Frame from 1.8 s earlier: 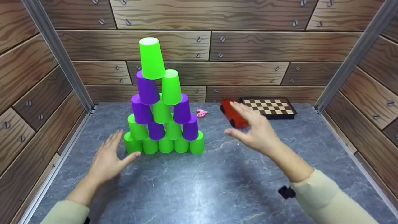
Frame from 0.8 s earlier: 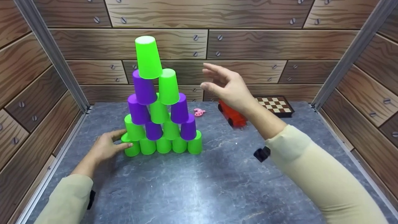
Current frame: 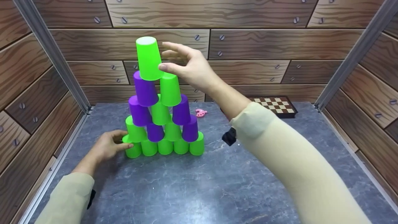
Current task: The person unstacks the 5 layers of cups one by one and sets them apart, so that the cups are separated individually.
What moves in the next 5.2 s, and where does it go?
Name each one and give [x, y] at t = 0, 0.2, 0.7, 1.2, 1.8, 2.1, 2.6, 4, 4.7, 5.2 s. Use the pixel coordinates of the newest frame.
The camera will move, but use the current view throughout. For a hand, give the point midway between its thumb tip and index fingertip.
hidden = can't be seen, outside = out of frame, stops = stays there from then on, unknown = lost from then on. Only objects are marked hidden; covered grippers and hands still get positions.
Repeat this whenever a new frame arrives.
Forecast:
green plastic cup: [149, 58] [149, 59] [153, 57] [201, 54] [268, 84] [287, 100] [295, 115] [294, 128] [299, 129] [299, 129]
right hand: [169, 60] [161, 60] [162, 63] [208, 61] [270, 89] [288, 104] [297, 119] [292, 131] [299, 128] [297, 111]

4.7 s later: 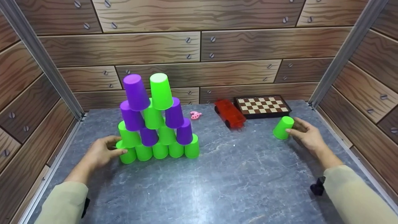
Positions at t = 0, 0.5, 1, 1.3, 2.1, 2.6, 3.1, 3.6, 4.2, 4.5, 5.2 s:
green plastic cup: [162, 91] [162, 91] [162, 91] [162, 91] [162, 91] [162, 92] [172, 86] [212, 86] [257, 102] [273, 110] [292, 127]
right hand: [293, 126] [291, 110] [244, 97] [212, 91] [170, 84] [165, 88] [176, 83] [217, 84] [263, 100] [278, 108] [298, 125]

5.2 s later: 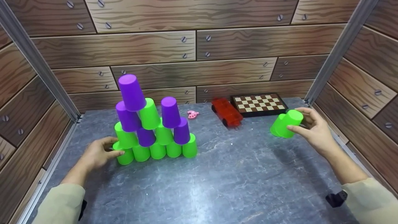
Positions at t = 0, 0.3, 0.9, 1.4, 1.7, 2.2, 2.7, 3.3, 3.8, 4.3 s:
green plastic cup: [289, 124] [293, 128] [294, 136] [292, 139] [290, 139] stops
right hand: [295, 122] [298, 125] [299, 132] [299, 135] [297, 135] [297, 136] [298, 133] [295, 110] [247, 88] [188, 81]

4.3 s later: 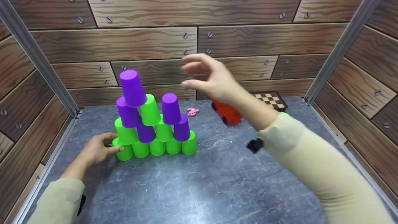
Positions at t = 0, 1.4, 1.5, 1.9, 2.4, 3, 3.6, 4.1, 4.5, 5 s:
purple plastic cup: [133, 88] [135, 87] [138, 86] [164, 81] [210, 86] [245, 99] [271, 116] [285, 125] [291, 132] [298, 139]
right hand: [189, 78] [142, 84] [145, 84] [172, 79] [219, 85] [255, 98] [278, 112] [291, 122] [297, 129] [304, 137]

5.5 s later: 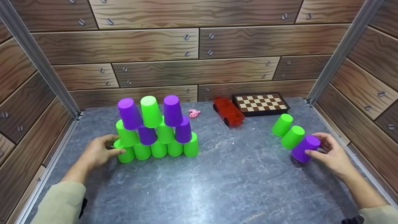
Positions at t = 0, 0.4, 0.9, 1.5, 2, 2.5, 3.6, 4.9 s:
purple plastic cup: [173, 111] [173, 111] [173, 111] [173, 111] [173, 111] [173, 111] [173, 111] [233, 109]
right hand: [311, 146] [311, 149] [311, 149] [313, 144] [292, 117] [227, 109] [179, 109] [239, 109]

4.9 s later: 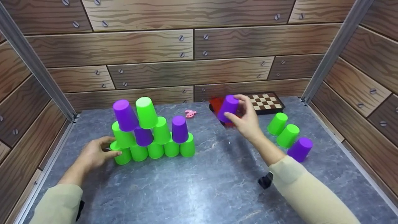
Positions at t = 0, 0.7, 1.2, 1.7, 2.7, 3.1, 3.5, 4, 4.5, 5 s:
purple plastic cup: [228, 109] [252, 121] [255, 124] stops
right hand: [234, 108] [258, 120] [261, 123] [262, 125] [263, 124] [263, 115] [238, 104] [178, 102] [152, 107] [150, 110]

